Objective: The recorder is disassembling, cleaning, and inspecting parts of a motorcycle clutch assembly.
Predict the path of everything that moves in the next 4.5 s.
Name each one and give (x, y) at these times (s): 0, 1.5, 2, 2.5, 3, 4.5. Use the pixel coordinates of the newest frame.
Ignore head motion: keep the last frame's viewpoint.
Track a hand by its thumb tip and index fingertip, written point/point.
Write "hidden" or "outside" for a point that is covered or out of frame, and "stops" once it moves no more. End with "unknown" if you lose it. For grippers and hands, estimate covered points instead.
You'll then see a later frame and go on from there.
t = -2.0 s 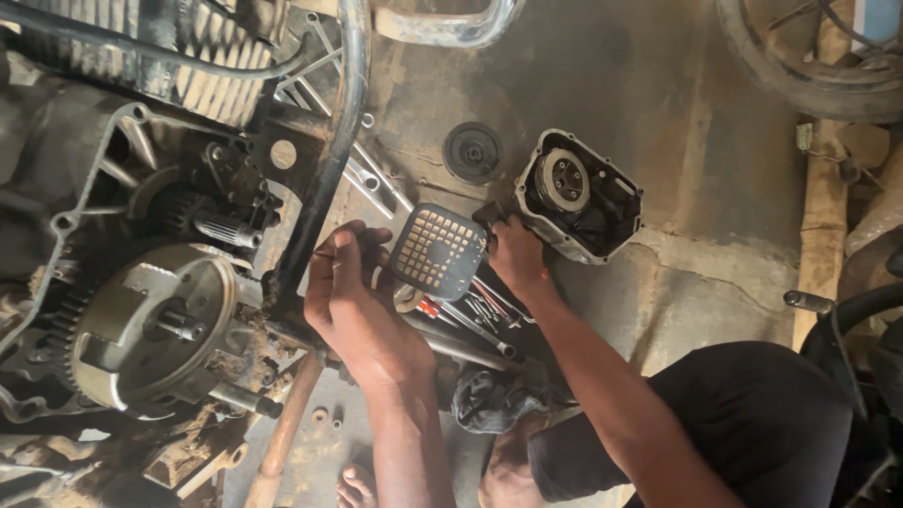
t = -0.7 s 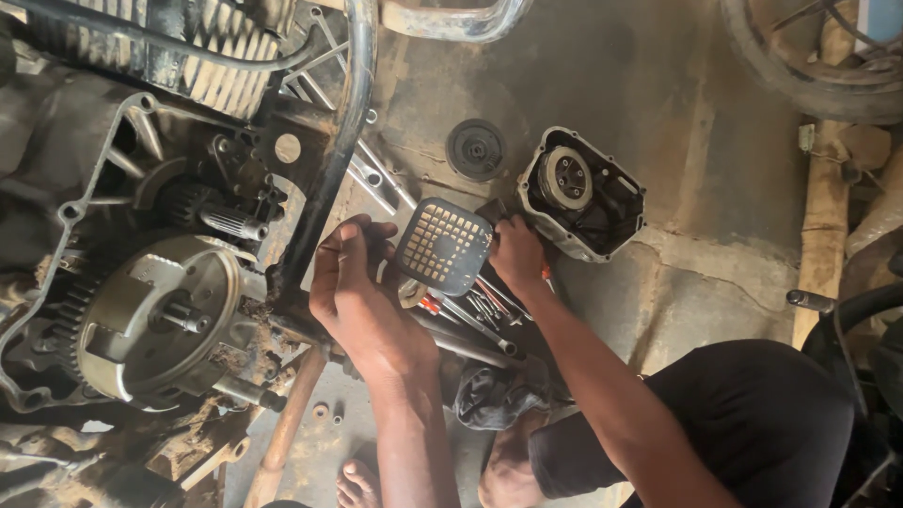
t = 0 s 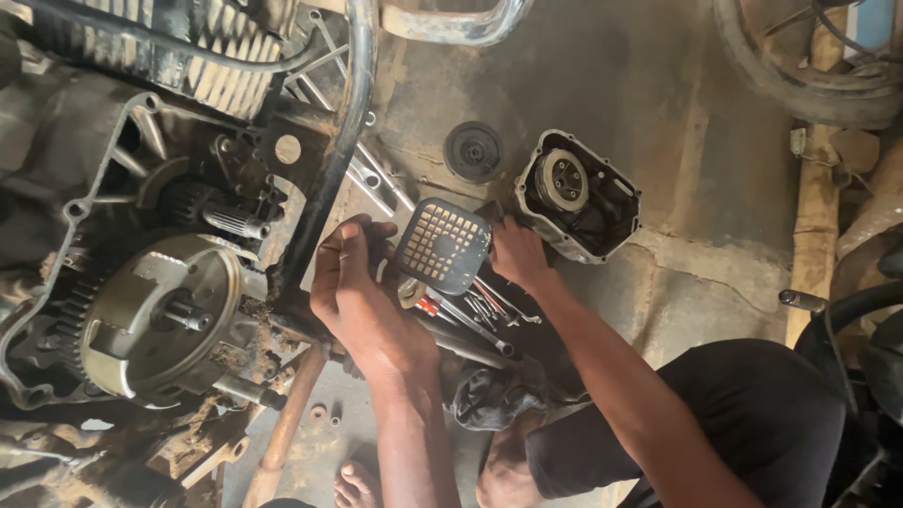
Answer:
right hand: (496, 249)/(497, 234) (511, 234)/(513, 224) (502, 238)/(501, 235) (492, 248)/(495, 234) (507, 235)/(510, 229) (504, 246)/(501, 248)

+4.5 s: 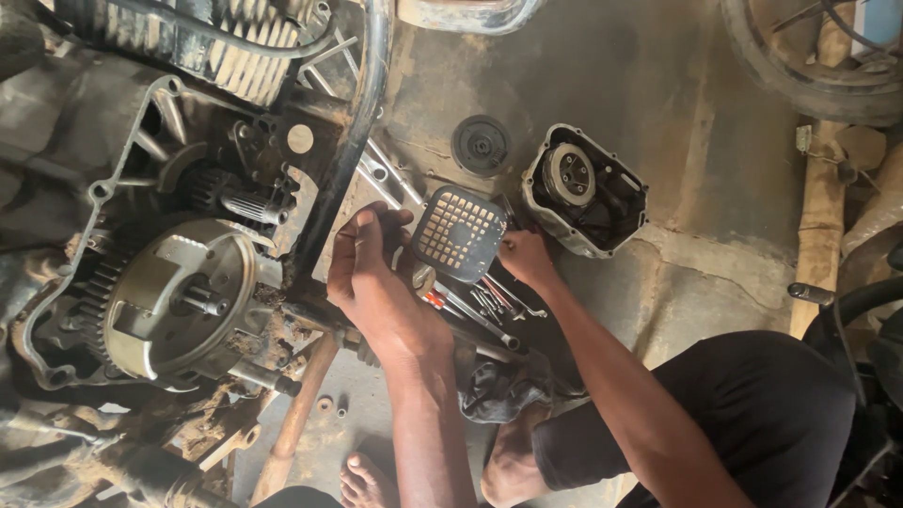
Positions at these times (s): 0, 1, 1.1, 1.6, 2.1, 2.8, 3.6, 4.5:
small metal washer: (504, 241) (541, 157) (534, 266) outside (221, 477) (186, 420) (156, 344) (172, 287)
thin metal retaining ring: hidden hidden hidden hidden outside (258, 451) hidden hidden
left hand: (364, 217)/(379, 212) (385, 293)/(383, 254) (384, 366)/(423, 299) outside outside/(235, 484) (213, 437)/(249, 384) (223, 425)/(251, 395) (232, 402)/(261, 372)
right hand: (501, 245)/(498, 247) (554, 148)/(551, 149) (564, 239)/(553, 225) outside (239, 484)/(225, 464) (225, 420)/(183, 397) (175, 337)/(187, 321) (173, 290)/(156, 267)

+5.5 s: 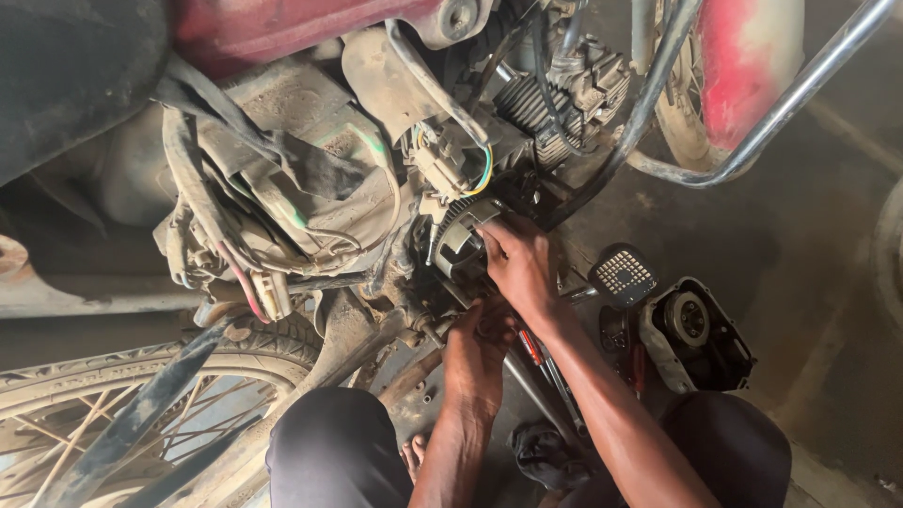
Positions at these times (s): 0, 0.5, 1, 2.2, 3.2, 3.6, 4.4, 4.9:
left hand: (475, 304)/(497, 299) (477, 301)/(500, 297) (478, 300)/(495, 294) (458, 281)/(526, 268) (500, 287)/(501, 281) (499, 282)/(506, 285) (493, 276)/(496, 270) (473, 275)/(488, 277)
right hand: (484, 232)/(480, 221) (488, 230)/(485, 220) (494, 242)/(479, 225) (518, 329)/(511, 308) (520, 285)/(518, 276) (520, 293)/(516, 272) (505, 279)/(510, 259) (489, 301)/(487, 282)

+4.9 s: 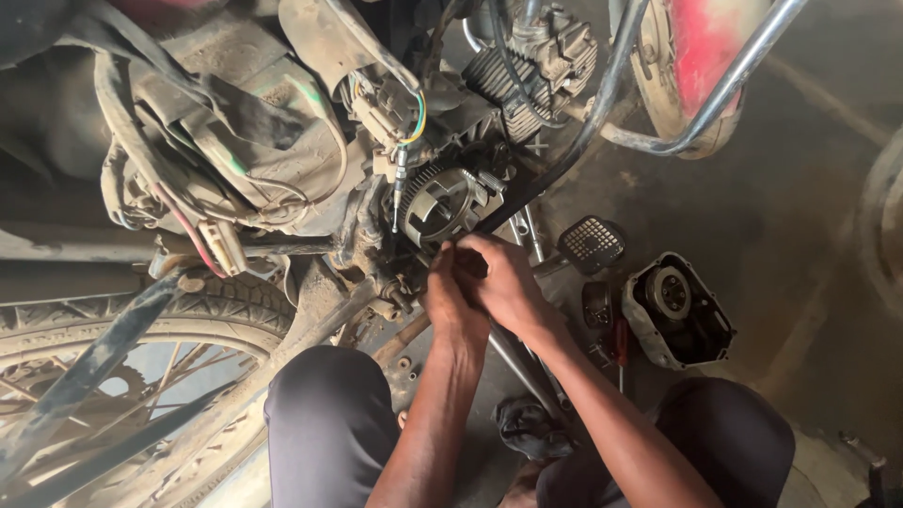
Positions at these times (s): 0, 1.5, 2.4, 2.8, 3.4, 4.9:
left hand: (445, 247)/(459, 249) (455, 225)/(453, 221) (452, 225)/(451, 218) (450, 224)/(450, 218) (440, 226)/(447, 213) (450, 242)/(449, 222)
right hand: (454, 267)/(452, 250) (480, 222)/(474, 214) (479, 222)/(473, 211) (479, 219)/(474, 212) (481, 221)/(477, 215) (470, 213)/(467, 210)

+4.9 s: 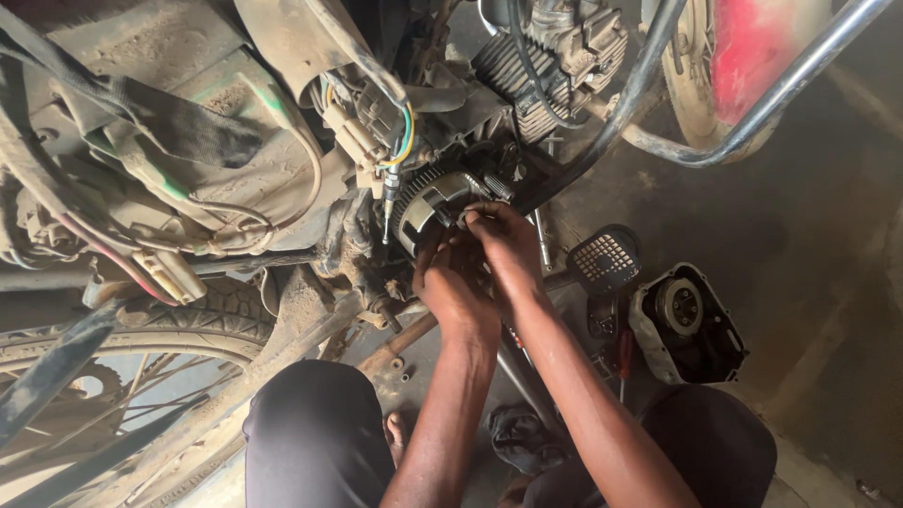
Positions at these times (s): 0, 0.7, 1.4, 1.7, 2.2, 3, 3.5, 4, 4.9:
left hand: (444, 246)/(444, 223) (434, 225)/(438, 218) (441, 234)/(446, 227) (437, 242)/(442, 221) (437, 241)/(451, 224) (440, 237)/(444, 222) (435, 237)/(439, 224) (438, 240)/(438, 221) (428, 240)/(448, 218)
right hand: (469, 217)/(466, 212) (470, 216)/(465, 214) (467, 218)/(466, 209) (470, 212)/(467, 198) (452, 225)/(450, 213) (442, 221)/(450, 219) (435, 220)/(443, 217) (438, 223)/(445, 212) (427, 232)/(442, 213)

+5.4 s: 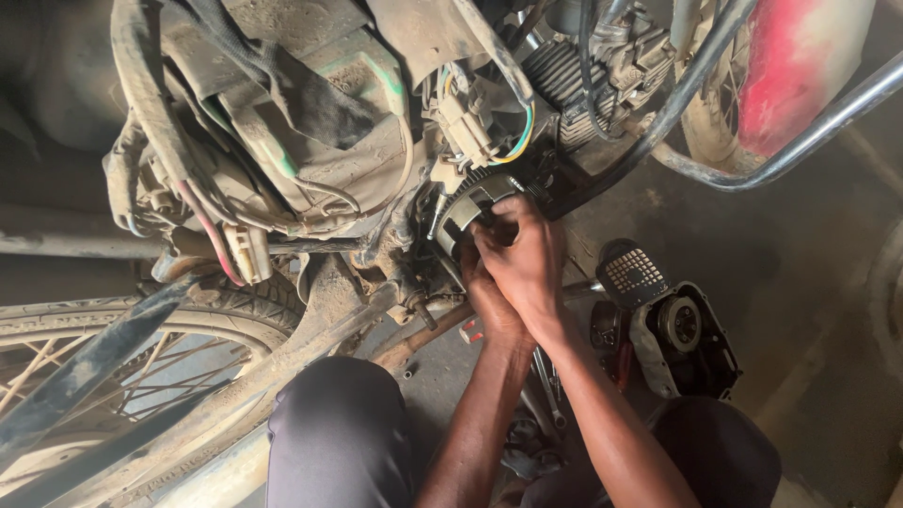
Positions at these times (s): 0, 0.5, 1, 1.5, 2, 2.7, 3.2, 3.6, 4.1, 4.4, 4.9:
left hand: (471, 239)/(494, 218) (475, 240)/(494, 221) (487, 245)/(491, 221) (496, 250)/(489, 221) (463, 272)/(432, 261) (468, 259)/(459, 247) (474, 266)/(467, 257) (469, 259)/(462, 249) (472, 261)/(459, 250) (468, 254)/(455, 247) (471, 256)/(454, 243)

